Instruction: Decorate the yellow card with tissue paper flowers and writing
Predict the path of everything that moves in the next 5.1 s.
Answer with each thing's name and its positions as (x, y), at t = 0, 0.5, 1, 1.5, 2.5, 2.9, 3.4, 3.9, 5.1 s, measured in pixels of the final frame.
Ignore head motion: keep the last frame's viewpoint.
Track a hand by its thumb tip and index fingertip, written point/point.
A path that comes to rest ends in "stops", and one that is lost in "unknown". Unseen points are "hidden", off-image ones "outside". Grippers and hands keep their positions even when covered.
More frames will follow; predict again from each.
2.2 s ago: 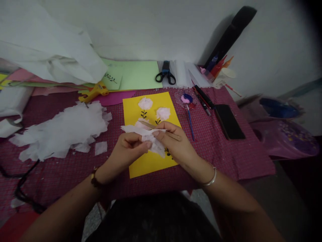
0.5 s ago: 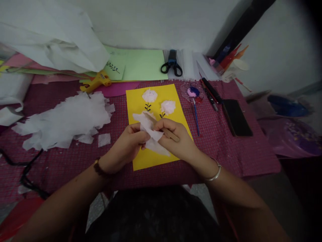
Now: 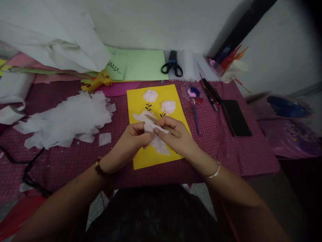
pale pink tissue paper: (153, 131) (152, 131) (156, 148) (156, 137) (148, 143) (152, 140) (151, 139) (151, 138) (150, 134)
thin pointed wooden stick: (152, 119) (155, 118) (157, 116) (159, 115) (154, 119) (155, 115) (156, 119) (154, 115) (161, 108)
left hand: (154, 137)/(153, 138) (151, 126)/(147, 129) (157, 135)/(152, 140) (157, 134)/(150, 139) (143, 133)/(148, 130) (150, 132)/(150, 135) (147, 129)/(147, 131) (144, 128)/(144, 133) (145, 124)/(143, 131)
right hand: (153, 131)/(159, 131) (156, 130)/(161, 132) (164, 154)/(164, 142) (162, 129)/(164, 135) (156, 134)/(160, 139) (157, 132)/(157, 135) (155, 132)/(158, 137) (156, 133)/(157, 137) (157, 128)/(164, 133)

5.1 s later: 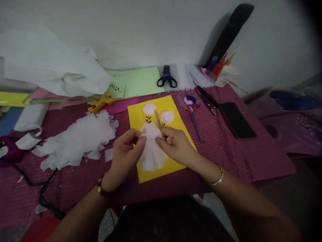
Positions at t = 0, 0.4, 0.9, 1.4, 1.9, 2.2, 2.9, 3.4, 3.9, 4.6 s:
pale pink tissue paper: (151, 147) (154, 149) (154, 145) (155, 149) (156, 145) (155, 147) (154, 153) (160, 152) (160, 154) (157, 153)
thin pointed wooden stick: (158, 121) (161, 120) (161, 118) (160, 120) (161, 121) (157, 122) (154, 128) (157, 125) (157, 127) (154, 127)
left hand: (145, 138)/(144, 144) (149, 142)/(147, 147) (149, 137)/(153, 140) (148, 138)/(152, 143) (149, 139)/(151, 147) (151, 141)/(153, 144) (155, 149)/(149, 155) (156, 149)/(151, 157) (158, 150)/(154, 158) (152, 150)/(148, 158)
right hand: (157, 140)/(164, 144) (158, 136)/(166, 141) (158, 136)/(165, 142) (158, 130)/(164, 135) (157, 136)/(162, 136) (156, 141)/(158, 140) (154, 151)/(155, 148) (159, 141)/(166, 144) (157, 145)/(162, 148) (153, 145)/(159, 148)

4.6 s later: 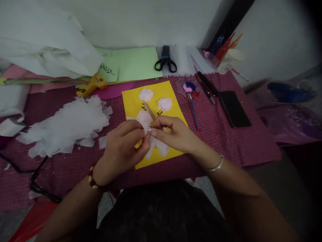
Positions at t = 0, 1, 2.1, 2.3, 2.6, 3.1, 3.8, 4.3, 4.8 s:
pale pink tissue paper: (153, 140) (150, 138) (149, 153) (148, 156) (151, 152) (149, 146) (151, 139) (149, 140) (147, 134)
thin pointed wooden stick: (150, 112) (153, 110) (152, 117) (148, 116) (150, 115) (154, 112) (163, 102) (154, 105) (160, 98)
left hand: (148, 137)/(144, 145) (144, 135)/(137, 140) (140, 140)/(130, 144) (144, 140)/(136, 146) (144, 138)/(136, 146) (137, 130)/(129, 139) (140, 130)/(133, 142) (147, 131)/(149, 138) (141, 129)/(132, 144)
right hand: (150, 131)/(155, 135) (154, 130)/(159, 132) (154, 138)/(156, 136) (150, 143)/(151, 138) (153, 134)/(155, 137) (154, 130)/(159, 134) (159, 120)/(166, 127) (155, 128)/(160, 132) (156, 121)/(157, 119)

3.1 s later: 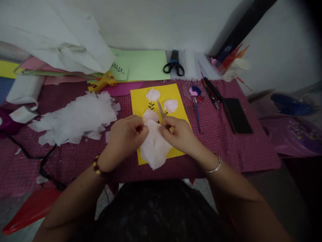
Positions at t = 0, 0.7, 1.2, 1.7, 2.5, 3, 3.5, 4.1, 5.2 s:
pale pink tissue paper: (154, 143) (158, 136) (156, 137) (155, 130) (154, 135) (155, 135) (157, 133) (158, 134) (153, 136)
thin pointed wooden stick: (162, 111) (172, 102) (164, 104) (170, 98) (158, 107) (158, 106) (161, 106) (166, 103) (158, 108)
left hand: (144, 127)/(137, 135) (148, 127)/(141, 137) (156, 127)/(155, 135) (150, 125)/(141, 139) (152, 136)/(141, 143) (152, 130)/(142, 141) (152, 129)/(141, 141) (156, 132)/(147, 144) (151, 125)/(148, 123)
right hand: (160, 129)/(164, 133) (166, 119)/(172, 126) (163, 126)/(167, 130) (165, 119)/(165, 117) (159, 135)/(160, 136) (159, 132)/(162, 132) (160, 125)/(163, 124) (161, 125)/(164, 127) (157, 132)/(158, 127)

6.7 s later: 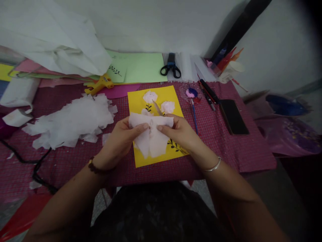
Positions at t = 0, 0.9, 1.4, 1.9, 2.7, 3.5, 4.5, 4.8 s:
pale pink tissue paper: (151, 132) (158, 140) (158, 141) (155, 138) (153, 135) (155, 128) (155, 124) (152, 126)
thin pointed wooden stick: (158, 110) (157, 108) (156, 109) (157, 107) (155, 115) (163, 105) (166, 97) (163, 104)
left hand: (150, 126)/(148, 122) (154, 133)/(151, 136) (154, 133)/(151, 134) (148, 132)/(144, 133) (151, 135)/(149, 142) (148, 130)/(144, 133) unknown
right hand: (157, 128)/(159, 126) (156, 133)/(160, 131) (159, 131)/(161, 132) (158, 130)/(160, 131) (156, 127)/(163, 134) (162, 121)/(169, 127) (165, 117)/(172, 123) (161, 120)/(168, 125)

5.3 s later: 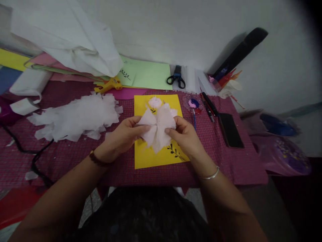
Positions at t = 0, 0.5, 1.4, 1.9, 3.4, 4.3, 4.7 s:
pale pink tissue paper: (157, 126) (157, 129) (160, 133) (159, 134) (158, 132) (161, 142) (160, 143)
thin pointed wooden stick: (168, 109) (167, 108) (162, 115) (164, 116) (164, 114) (163, 118) (159, 120)
left hand: (152, 129)/(153, 123) (150, 130)/(149, 123) (156, 136)/(156, 128) (152, 133)/(154, 135) (150, 132)/(151, 134) (160, 141)/(154, 141) (157, 142)/(153, 141)
right hand: (164, 129)/(168, 129) (167, 129)/(167, 124) (163, 134)/(163, 128) (164, 129)/(167, 130) (155, 138)/(157, 127) (158, 138)/(159, 135) (158, 138)/(160, 137)

